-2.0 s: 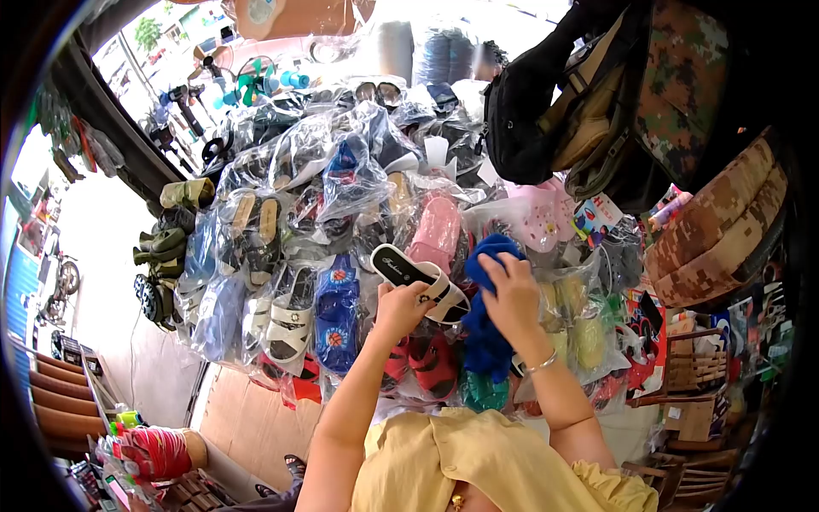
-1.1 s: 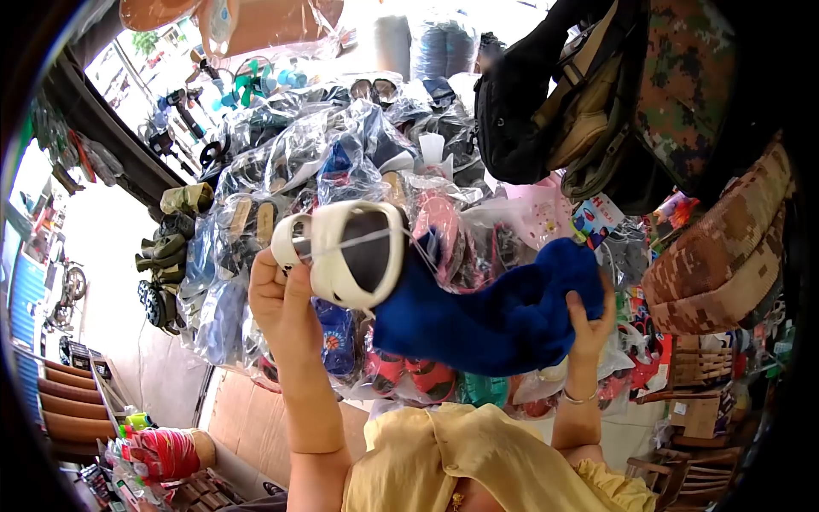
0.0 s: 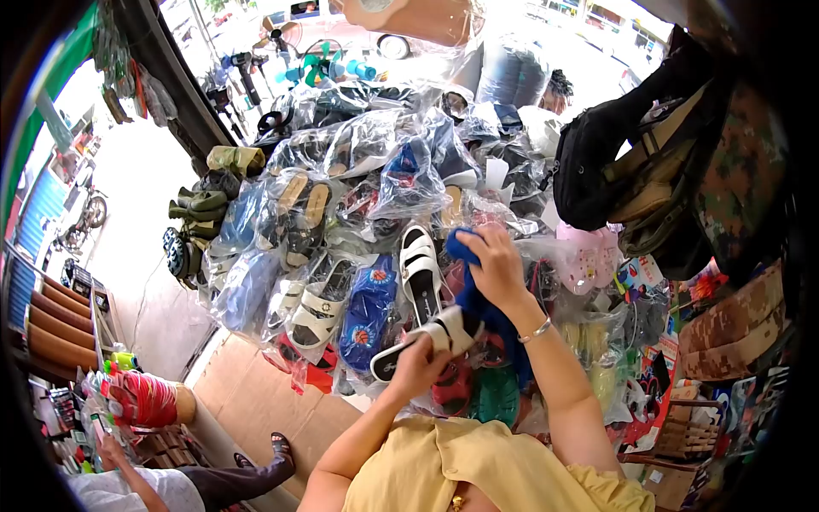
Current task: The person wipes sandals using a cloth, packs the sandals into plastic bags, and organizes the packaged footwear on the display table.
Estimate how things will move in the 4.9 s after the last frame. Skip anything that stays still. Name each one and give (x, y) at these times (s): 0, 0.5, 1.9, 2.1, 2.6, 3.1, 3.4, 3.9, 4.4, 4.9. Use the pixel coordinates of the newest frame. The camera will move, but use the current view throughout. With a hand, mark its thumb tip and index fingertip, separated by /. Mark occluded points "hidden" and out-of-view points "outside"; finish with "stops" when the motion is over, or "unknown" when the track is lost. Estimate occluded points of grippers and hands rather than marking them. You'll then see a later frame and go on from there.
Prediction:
blue cloth: (484, 297) (483, 278) (512, 315) (517, 311) (530, 339) (498, 350) (497, 358) (528, 338) (489, 355) (471, 354)
white sandal with black insole: (429, 343) (441, 354) (453, 318) (454, 314) (455, 317) (446, 355) (439, 359) (430, 347) (445, 311) (439, 313)
white sandal with black insole: (420, 273) (420, 273) (420, 273) (420, 273) (434, 265) (425, 321) (415, 325) (410, 301) (405, 290) (400, 285)
left hand: (448, 354)/(437, 351) (463, 359)/(451, 351) (448, 321)/(452, 295) (452, 324)/(454, 294) (447, 288)/(440, 270) (452, 323)/(450, 317) (440, 336)/(442, 327) (419, 322)/(424, 308) (424, 303)/(420, 283) (424, 295)/(424, 275)
right hand: (472, 260)/(460, 235) (459, 250)/(447, 231) (486, 325)/(480, 299) (491, 329)/(483, 300) (518, 339)/(526, 309) (490, 316)/(497, 284) (473, 327)/(478, 299) (484, 358)/(484, 334) (457, 373)/(445, 352) (475, 356)/(471, 328)

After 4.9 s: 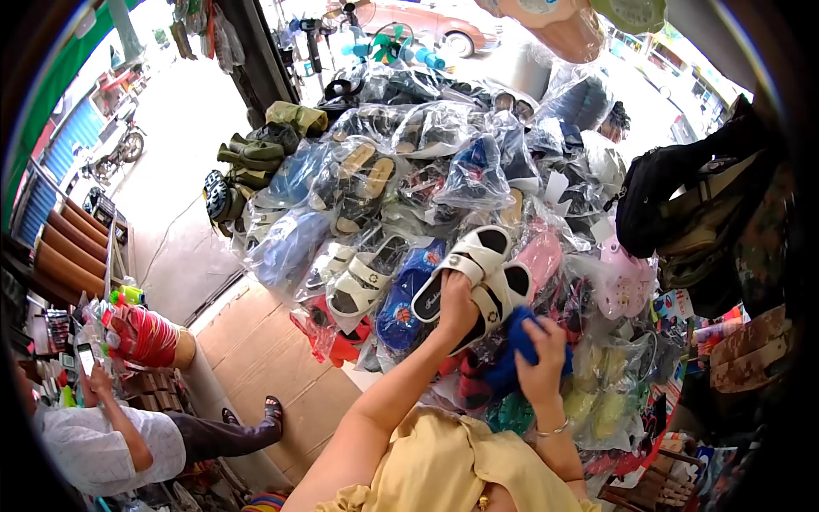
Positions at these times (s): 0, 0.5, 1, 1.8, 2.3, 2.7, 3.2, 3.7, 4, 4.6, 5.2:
blue cloth: (518, 348) (530, 341) (541, 342) (556, 282) (543, 313) (558, 309) (540, 319) (542, 309) (507, 300) (562, 329) (567, 313)
white sandal with black insole: (493, 305) (460, 343) (482, 338) (459, 293) (468, 297) (459, 291) (462, 298) (456, 297) (447, 306) (460, 265) (432, 264)
white sandal with black insole: (462, 270) (487, 294) (488, 290) (510, 298) (514, 335) (504, 334) (490, 343) (493, 330) (491, 333) (496, 292) (474, 279)
left hand: (481, 285)/(486, 265) (495, 323)/(507, 307) (480, 321)/(499, 314) (488, 329)/(498, 317) (486, 330)/(485, 317) (477, 336)/(495, 335) (483, 346)/(487, 326) (481, 345)/(483, 326) (482, 343)/(484, 324) (480, 311)/(470, 300) (462, 301)/(453, 292)
right hand: (520, 352)/(526, 323) (522, 314)/(525, 288) (533, 325)/(538, 298) (522, 279)/(520, 252) (508, 295)/(503, 276) (556, 282)/(563, 255) (510, 322)/(497, 308) (526, 292)/(520, 267) (485, 292)/(470, 275) (548, 306)/(549, 288) (526, 257)/(534, 243)

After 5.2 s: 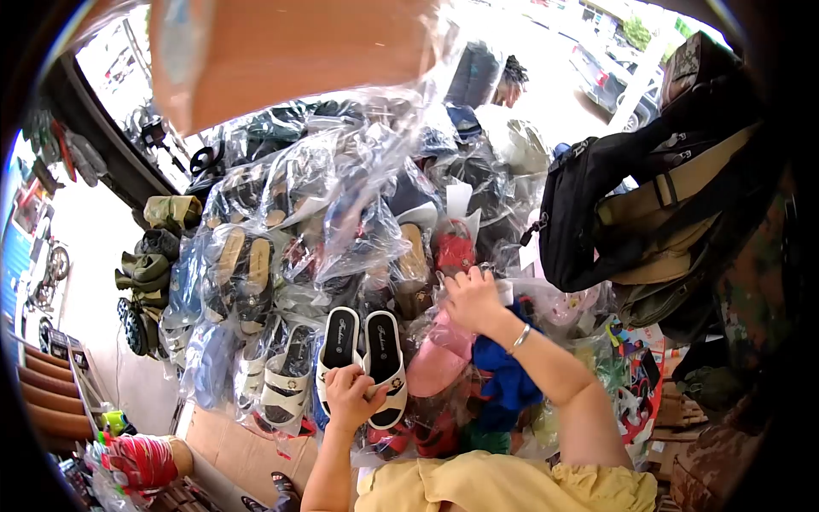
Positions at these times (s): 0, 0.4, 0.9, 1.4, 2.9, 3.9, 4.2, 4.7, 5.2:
white sandal with black insole: (338, 361) (339, 357) (339, 359) (335, 406) (384, 394) (423, 371) (424, 374) (396, 418) (384, 411)
white sandal with black insole: (385, 369) (385, 366) (383, 368) (378, 407) (400, 440) (424, 410) (425, 410) (396, 459) (391, 450)
clear plastic bag with white strip: (457, 202) (451, 200) (452, 172) (312, 329) (298, 348) (302, 370) (302, 363) (309, 349) (326, 352)
left hand: (383, 387)/(370, 385) (383, 387)/(369, 385) (384, 385)/(370, 384) (319, 375)/(290, 342) (302, 379)/(295, 366) (327, 446)/(323, 435) (298, 405)/(299, 396) (336, 385)/(333, 384) (330, 387)/(328, 377)
right hand: (442, 304)/(449, 282) (445, 216)/(456, 217) (500, 150)/(489, 144) (374, 406)/(366, 405) (418, 409)/(408, 405) (426, 391)/(419, 383) (428, 392)/(418, 385) (405, 447)/(401, 442) (398, 435)/(389, 430)

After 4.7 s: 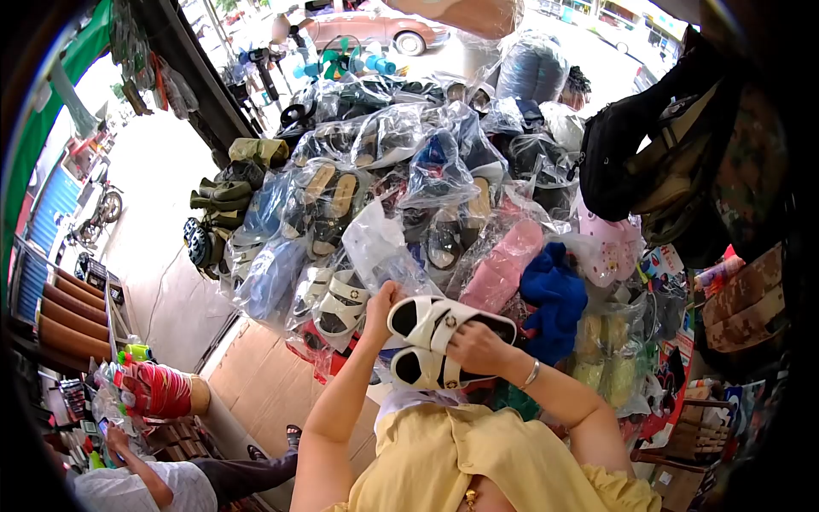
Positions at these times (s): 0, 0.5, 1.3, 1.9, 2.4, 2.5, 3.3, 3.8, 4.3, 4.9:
white sandal with black insole: (450, 323) (439, 318) (477, 309) (486, 286) (479, 274) (487, 273) (479, 250) (462, 244) stops
white sandal with black insole: (442, 367) (438, 362) (462, 330) (462, 298) (453, 291) (462, 283) (452, 262) (426, 264) stops
clear plastic bag with white strip: (384, 253) (401, 252) (444, 230) (427, 237) (422, 237) (459, 241) (467, 281) (447, 274) stops
left hand: (398, 295)/(395, 295) (394, 291)/(394, 283) (395, 323)/(395, 296) (430, 312)/(426, 310) (461, 340)/(468, 330) (444, 330)/(445, 319) (456, 367)/(462, 363) (421, 343)/(415, 342) (416, 342)/(423, 357) (413, 347)/(421, 358)
right hand: (453, 355)/(450, 350) (447, 347)/(440, 340) (467, 316)/(462, 292) (472, 291)/(474, 272) (462, 279)/(459, 263) (473, 273)/(470, 257) (467, 253)/(468, 231) (475, 319)/(465, 302) (435, 355)/(432, 349) (427, 356)/(428, 352)

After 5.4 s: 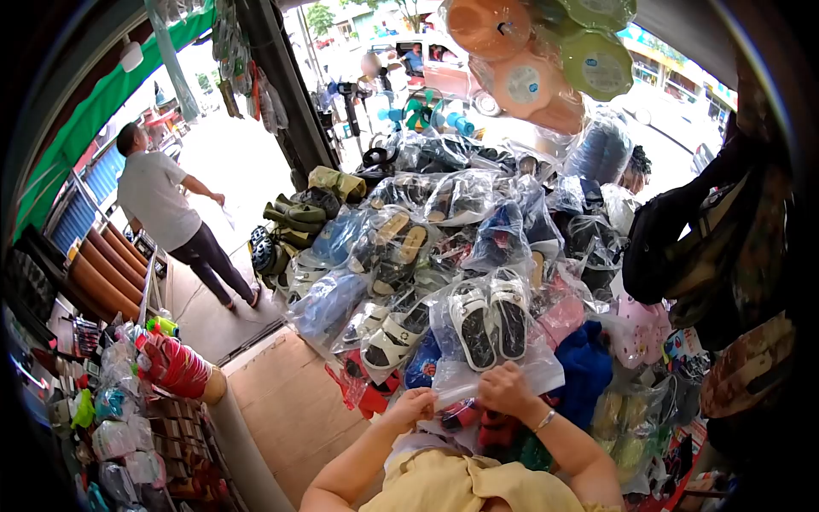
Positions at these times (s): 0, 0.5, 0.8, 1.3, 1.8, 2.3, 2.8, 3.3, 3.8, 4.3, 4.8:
blue cloth: (582, 371) (582, 371) (565, 380) (566, 383) (596, 430) (580, 321) (446, 287) (451, 323) (457, 322) (417, 310) (427, 309)
white sandal with black insole: (508, 315) (507, 319) (507, 319) (506, 321) (590, 267) stops
white sandal with black insole: (472, 326) (468, 328) (468, 326) (470, 327) (557, 259) (576, 274) stops
clear plastic bag with white strip: (493, 338) (486, 342) (487, 341) (491, 337) (572, 277) (586, 281) stops
left hand: (433, 392)/(433, 398) (429, 398)/(423, 406) (450, 360)/(435, 334) (457, 332)/(445, 312) (553, 251)/(540, 240) (463, 367)/(467, 335) (448, 370)/(451, 348) (438, 381)/(448, 355) (436, 376)/(445, 352) (390, 331)/(385, 306) (394, 329)/(391, 309)
right hand: (480, 392)/(485, 390) (551, 372)/(556, 370) (573, 350)/(594, 319) (567, 374)/(578, 356) (588, 440)/(604, 428) (566, 352)/(582, 328) (468, 303)/(472, 285) (456, 324)/(459, 313) (465, 320)/(470, 309) (397, 325)/(397, 310) (417, 329)/(417, 327)

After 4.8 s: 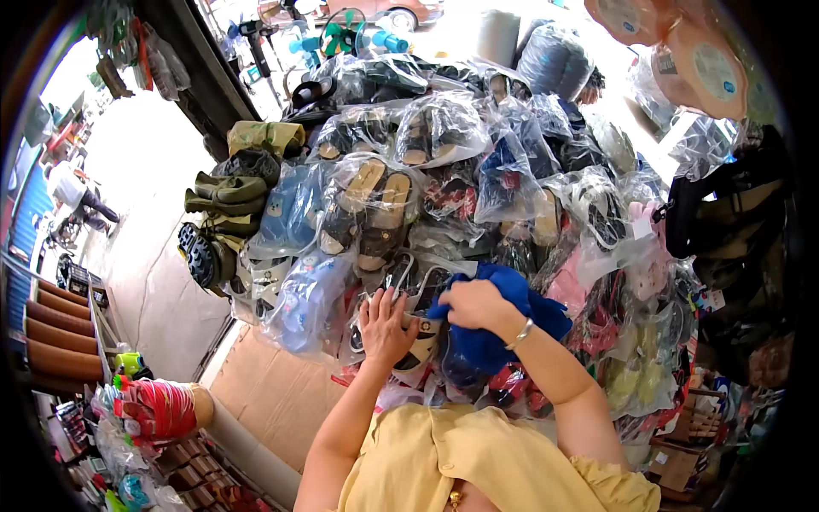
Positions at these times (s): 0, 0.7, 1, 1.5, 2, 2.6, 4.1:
blue cloth: (505, 320) (493, 298) (484, 297) (502, 310) (577, 269) (551, 318) (540, 325)
left hand: (415, 319)/(402, 296) (433, 342)/(429, 334) (436, 345)/(433, 337) (428, 340)/(425, 330) (428, 339)/(426, 330) (426, 337)/(424, 327) (456, 324)/(455, 296)
right hand: (447, 314)/(443, 310) (417, 279)/(412, 272) (402, 291)/(397, 285) (456, 268)/(454, 263) (541, 290)/(534, 261) (487, 355)/(477, 336) (477, 320)/(469, 304)

